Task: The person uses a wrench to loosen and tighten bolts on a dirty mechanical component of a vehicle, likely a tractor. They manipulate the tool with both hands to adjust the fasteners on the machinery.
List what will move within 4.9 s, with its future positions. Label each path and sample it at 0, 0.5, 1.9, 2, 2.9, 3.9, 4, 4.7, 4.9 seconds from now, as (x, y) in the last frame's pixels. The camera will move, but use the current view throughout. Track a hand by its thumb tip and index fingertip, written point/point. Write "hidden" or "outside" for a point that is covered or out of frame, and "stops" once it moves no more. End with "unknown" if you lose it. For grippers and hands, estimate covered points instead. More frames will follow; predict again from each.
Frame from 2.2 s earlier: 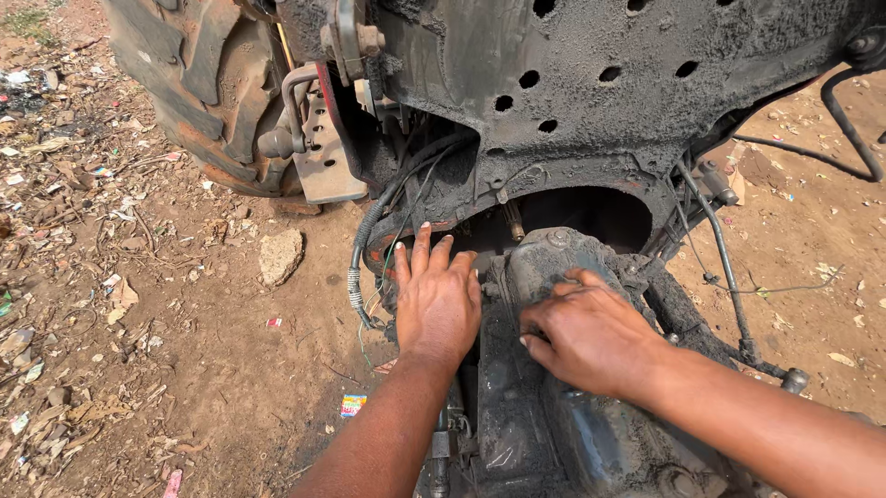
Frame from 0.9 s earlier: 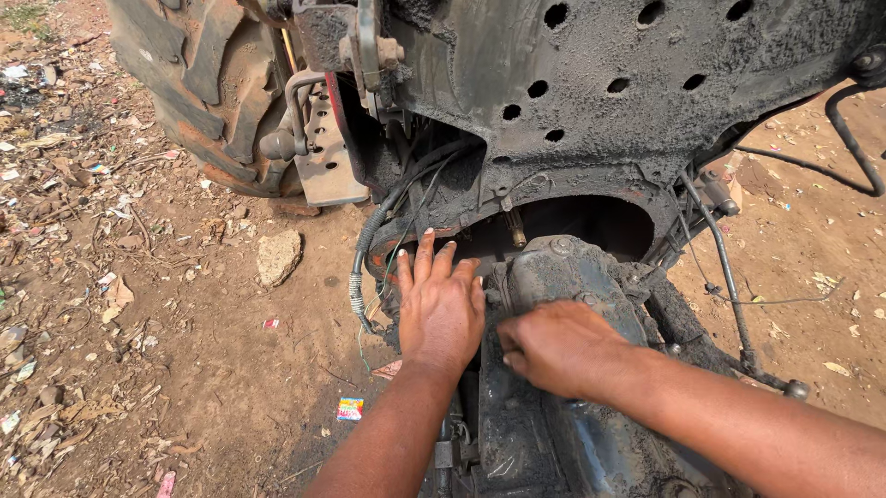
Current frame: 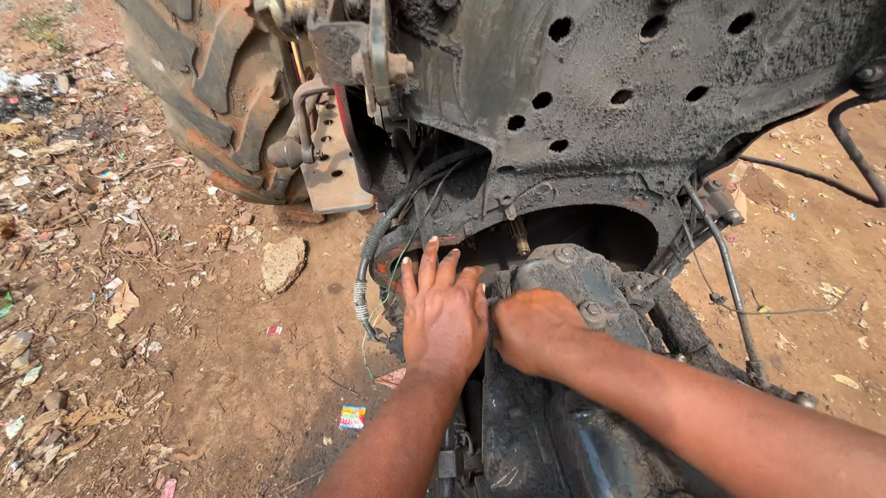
right hand: (502, 335)/(514, 330) (504, 325)/(515, 328) (524, 314)/(516, 310) (519, 315)/(519, 312) (495, 321)/(508, 308) (506, 353)/(517, 354) (494, 372)/(503, 366) (527, 397)/(515, 390) (517, 425)/(502, 412)

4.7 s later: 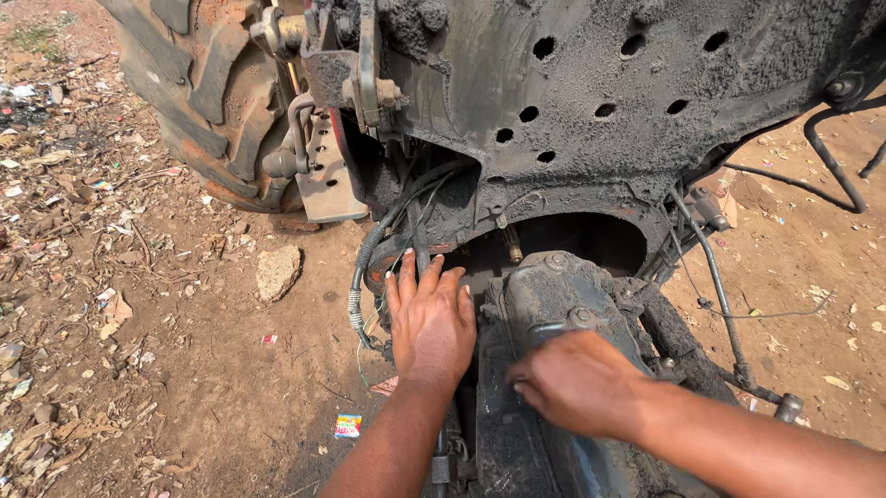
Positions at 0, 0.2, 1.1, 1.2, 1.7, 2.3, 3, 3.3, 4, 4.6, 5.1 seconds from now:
flat metal scraper blade: (545, 332) (556, 334) (616, 347) (646, 332) (650, 325) (632, 323) (589, 283) (569, 264) (585, 233) (619, 257) (593, 277)
left hand: (461, 285)/(453, 264) (459, 286)/(452, 264) (508, 321)/(490, 282) (512, 326)/(492, 278) (558, 333)/(536, 272) (546, 374)/(541, 300) (552, 353)/(525, 277) (553, 341)/(519, 265) (545, 346)/(512, 280) stops
right hand: (519, 401)/(508, 394) (509, 429)/(494, 416) (596, 354)/(606, 350) (638, 323)/(647, 323) (676, 314)/(656, 319) (657, 305)/(645, 319) (602, 346)/(584, 323) (578, 284)/(566, 273) (601, 226)/(597, 228) (630, 253)/(623, 255) (620, 272)/(607, 275)

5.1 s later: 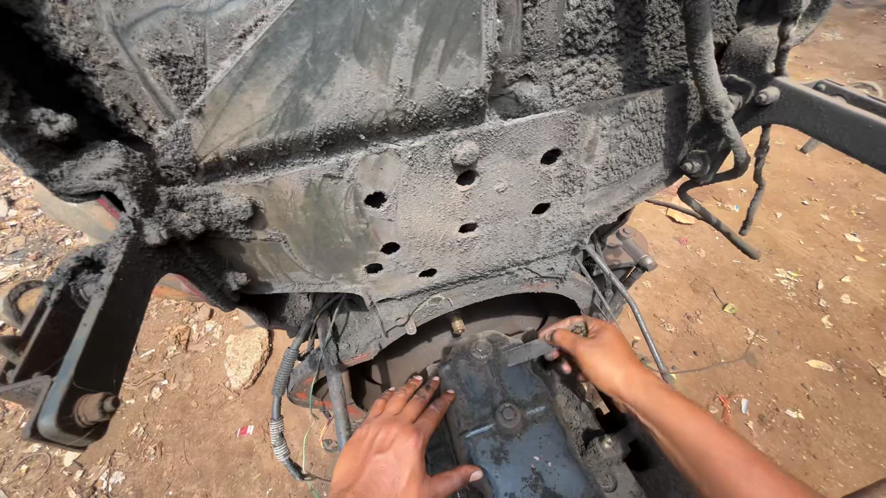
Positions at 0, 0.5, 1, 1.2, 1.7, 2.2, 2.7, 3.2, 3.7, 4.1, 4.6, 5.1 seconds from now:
flat metal scraper blade: (537, 347) (511, 345) (507, 363) (541, 388) (532, 367) (531, 359) (527, 339) (582, 371) (588, 383) (544, 401) (508, 392) (514, 402)
left hand: (476, 473)/(444, 391) (478, 476)/(444, 389) (476, 471)/(445, 380) (477, 464)/(444, 375) (479, 463)/(444, 375) (476, 466)/(443, 376) (480, 473)/(449, 383) (481, 472)/(452, 379) (487, 468)/(456, 378) (485, 469)/(457, 378) (482, 470)/(451, 390) (483, 470)/(453, 392)
right hand: (562, 339)/(552, 342) (529, 338)/(534, 337) (520, 384)/(508, 368) (536, 399)/(525, 392) (533, 381)/(538, 378) (512, 367)/(529, 366) (516, 358)/(531, 350) (574, 357)/(586, 369) (575, 382)/(578, 395) (534, 410)/(548, 414) (500, 380)/(512, 389) (513, 391)/(523, 406)

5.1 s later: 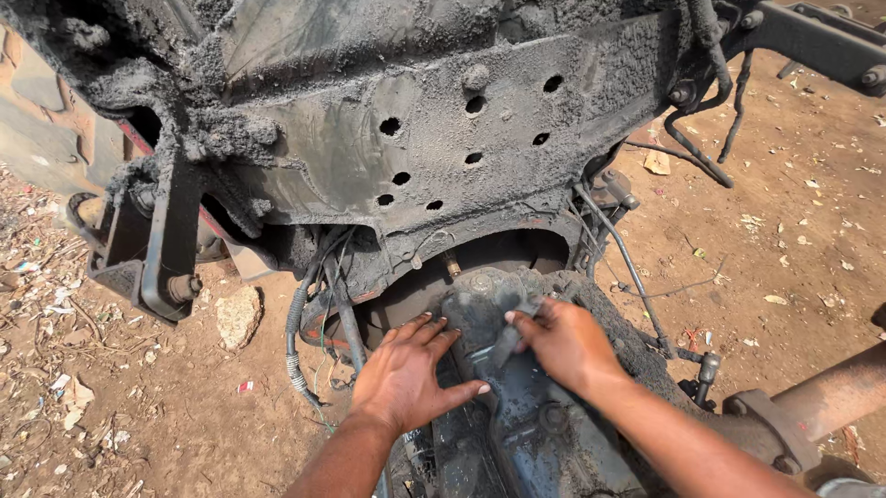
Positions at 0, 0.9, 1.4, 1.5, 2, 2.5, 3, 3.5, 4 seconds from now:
flat metal scraper blade: (509, 335) (484, 298) (490, 265) (475, 289) (498, 291) (495, 277) (496, 279) (574, 357) (624, 404)
left hand: (486, 392)/(452, 330) (489, 388)/(443, 307) (486, 383)/(440, 305) (488, 383)/(438, 304) (486, 383)/(439, 307) (486, 387)/(440, 309) (485, 383)/(441, 306) (481, 382)/(441, 305) (476, 372)/(444, 309)
right hand: (508, 324)/(518, 338) (486, 282)/(492, 293) (483, 270)/(493, 285) (480, 269)/(490, 282) (494, 294)/(508, 293) (501, 279)/(511, 287) (486, 293)/(495, 304) (565, 358)/(557, 346) (636, 404)/(616, 393)

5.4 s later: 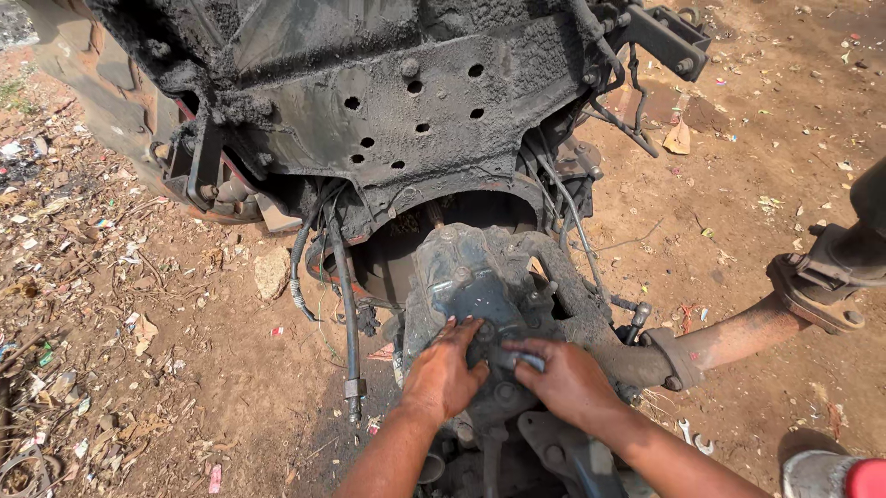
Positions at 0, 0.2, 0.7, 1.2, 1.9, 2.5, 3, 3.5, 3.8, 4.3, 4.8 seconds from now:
flat metal scraper blade: (521, 360) (515, 331) (528, 357) (508, 336) (540, 360) (511, 345) (508, 343) (516, 346) (517, 339) (519, 344) (507, 346)
left hand: (484, 368)/(476, 318) (487, 370)/(470, 315) (490, 363)/(470, 309) (484, 360)/(469, 318) (484, 365)/(467, 311) (484, 350)/(471, 328) (492, 361)/(467, 333) (498, 358)/(473, 330) (498, 353)/(476, 325) (503, 361)/(473, 312) (490, 355)/(465, 326)
right hand: (518, 360)/(511, 338) (529, 344)/(522, 329) (535, 355)/(532, 340) (518, 353)/(521, 335) (537, 375)/(535, 346) (512, 361)/(519, 343) (514, 363)/(519, 348) (518, 362)/(526, 344) (519, 359)/(526, 342) (519, 356)/(528, 341) (512, 361)/(518, 341)

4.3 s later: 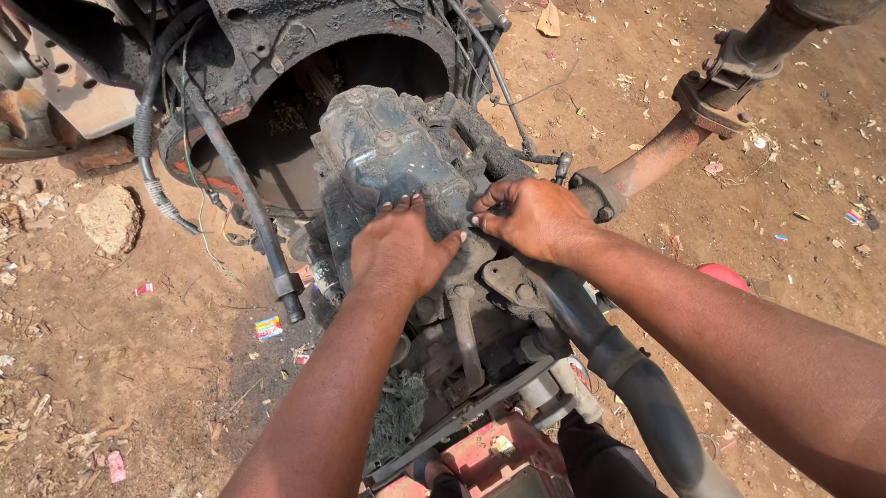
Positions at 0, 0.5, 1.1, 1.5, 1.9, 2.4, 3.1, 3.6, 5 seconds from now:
flat metal scraper blade: (473, 210) (461, 214) (473, 213) (478, 215) (477, 222) (475, 216) (493, 221) (495, 206) (474, 207)
left hand: (460, 231)/(411, 187) (444, 228)/(403, 207) (436, 196)/(379, 187) (442, 205)/(393, 198) (438, 199)/(388, 195) (432, 200)/(382, 197) (443, 204)/(392, 204) (438, 208)/(392, 209) (454, 241)/(392, 246)
right hand: (478, 221)/(481, 207) (472, 228)/(471, 209) (479, 223)/(457, 197) (482, 226)/(461, 205) (482, 224)/(460, 206) (482, 235)/(459, 214) (492, 238)/(469, 220) (492, 228)/(465, 206) (486, 221)/(456, 210)

